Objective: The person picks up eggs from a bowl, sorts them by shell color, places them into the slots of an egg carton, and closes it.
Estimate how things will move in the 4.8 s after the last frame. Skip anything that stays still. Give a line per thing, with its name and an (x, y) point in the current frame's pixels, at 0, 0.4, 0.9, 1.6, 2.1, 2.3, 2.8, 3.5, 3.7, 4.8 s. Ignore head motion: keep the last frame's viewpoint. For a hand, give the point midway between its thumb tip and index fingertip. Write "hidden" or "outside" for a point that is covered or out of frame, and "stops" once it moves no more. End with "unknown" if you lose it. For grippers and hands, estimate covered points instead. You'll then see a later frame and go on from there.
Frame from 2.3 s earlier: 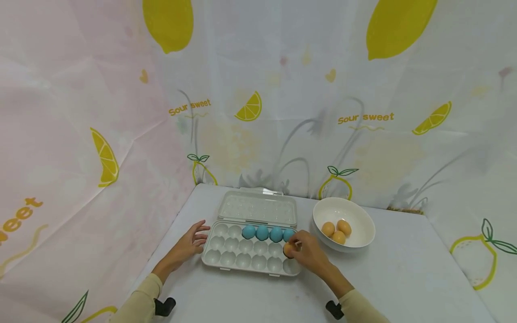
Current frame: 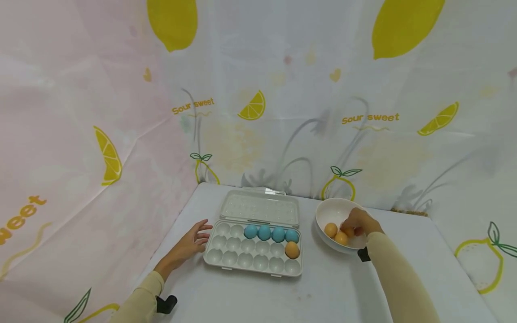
brown egg: (348, 231) (349, 230) (338, 214) (314, 209) (292, 223) (288, 230) (281, 242) (277, 246) stops
right hand: (342, 228) (343, 228) (334, 214) (308, 210) (285, 223) (280, 230) (273, 243) (271, 248) (272, 248) (313, 204)

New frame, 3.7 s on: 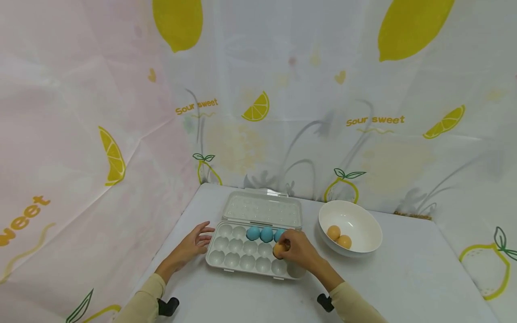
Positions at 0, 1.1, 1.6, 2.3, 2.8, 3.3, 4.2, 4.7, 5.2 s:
brown egg: (334, 232) (334, 232) (334, 232) (334, 232) (334, 233) (335, 232) (326, 210) (306, 214) (283, 229)
right hand: (274, 251) (317, 206) (328, 203) (330, 226) (328, 231) (331, 229) (321, 209) (300, 213) (275, 229)

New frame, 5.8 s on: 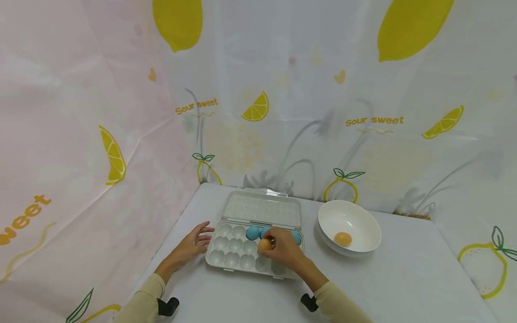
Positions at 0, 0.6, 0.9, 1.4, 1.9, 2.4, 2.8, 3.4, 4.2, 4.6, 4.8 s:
brown egg: (343, 239) (343, 239) (343, 239) (343, 239) (343, 239) (339, 232) (335, 231) (324, 213) (287, 220) (266, 230) (260, 235)
right hand: (258, 247) (261, 246) (281, 223) (315, 206) (327, 218) (330, 229) (329, 230) (318, 212) (278, 220) (259, 231) (253, 237)

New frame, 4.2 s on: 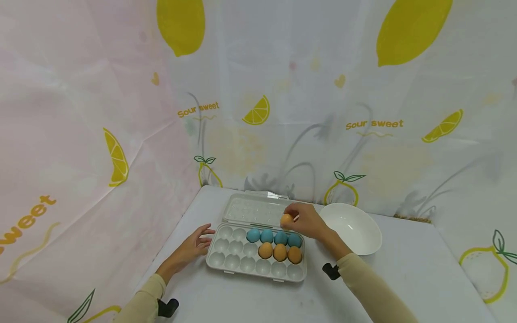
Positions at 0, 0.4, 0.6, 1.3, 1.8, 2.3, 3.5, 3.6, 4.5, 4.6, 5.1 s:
brown egg: (287, 221) (266, 232) (261, 237) (250, 249) stops
left hand: (206, 237) (206, 238) (206, 238) (205, 238) (205, 239) (205, 238) (208, 224) (209, 217) (216, 201) stops
right hand: (279, 222) (259, 233) (253, 239) (242, 250) (242, 249) (242, 250) (285, 200) (289, 196) (296, 209) stops

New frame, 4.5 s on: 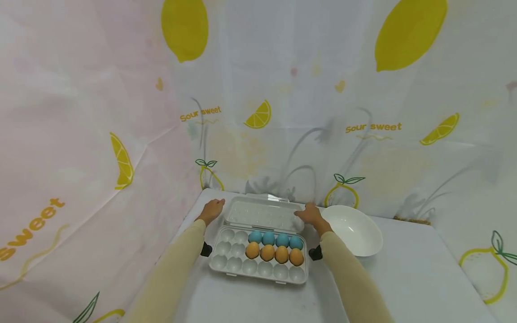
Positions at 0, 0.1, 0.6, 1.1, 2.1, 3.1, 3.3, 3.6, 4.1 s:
white plastic egg carton with hinged lid: (261, 238) (261, 238) (262, 237) (262, 233) (260, 240) (257, 252) (258, 256) stops
left hand: (218, 203) (218, 205) (221, 205) (221, 194) (218, 204) (227, 246) (231, 256) (234, 267) (236, 270)
right hand: (297, 211) (296, 213) (296, 214) (296, 202) (297, 213) (275, 251) (271, 260) (268, 269) (267, 273)

